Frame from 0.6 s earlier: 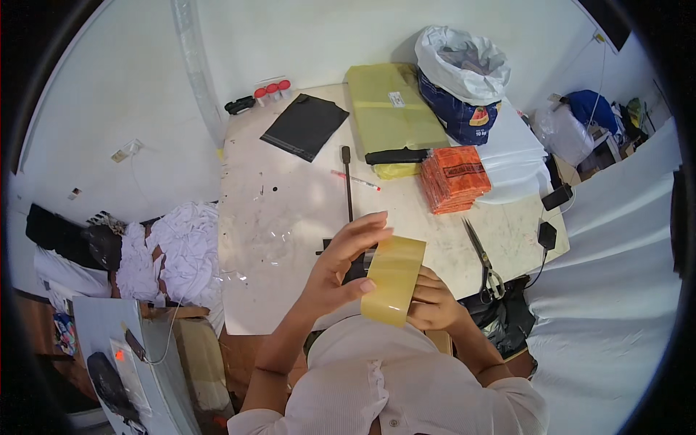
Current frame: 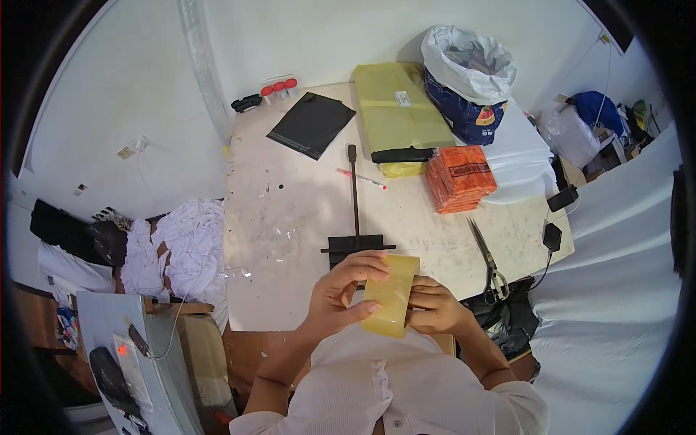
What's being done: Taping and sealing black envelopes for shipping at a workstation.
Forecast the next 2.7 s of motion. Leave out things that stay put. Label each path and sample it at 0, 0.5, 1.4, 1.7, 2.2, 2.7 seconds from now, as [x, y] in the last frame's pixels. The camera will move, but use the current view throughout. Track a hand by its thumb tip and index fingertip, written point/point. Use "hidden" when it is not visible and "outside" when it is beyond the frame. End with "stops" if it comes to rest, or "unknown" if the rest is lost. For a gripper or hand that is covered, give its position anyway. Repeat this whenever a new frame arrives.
roll of yellowish clear packing tape: [390, 295] [388, 290] [385, 291] [378, 277] [383, 288] [403, 275]
left hand: [380, 303]/[384, 276] [366, 311]/[366, 281] [373, 279]/[357, 233] [382, 284]/[370, 236] [385, 286]/[390, 274] [415, 271]/[416, 263]
right hand: [404, 314]/[405, 316] [405, 315]/[404, 316] [386, 304]/[377, 287] [397, 286]/[402, 255] [399, 284]/[398, 278] [423, 272]/[420, 271]

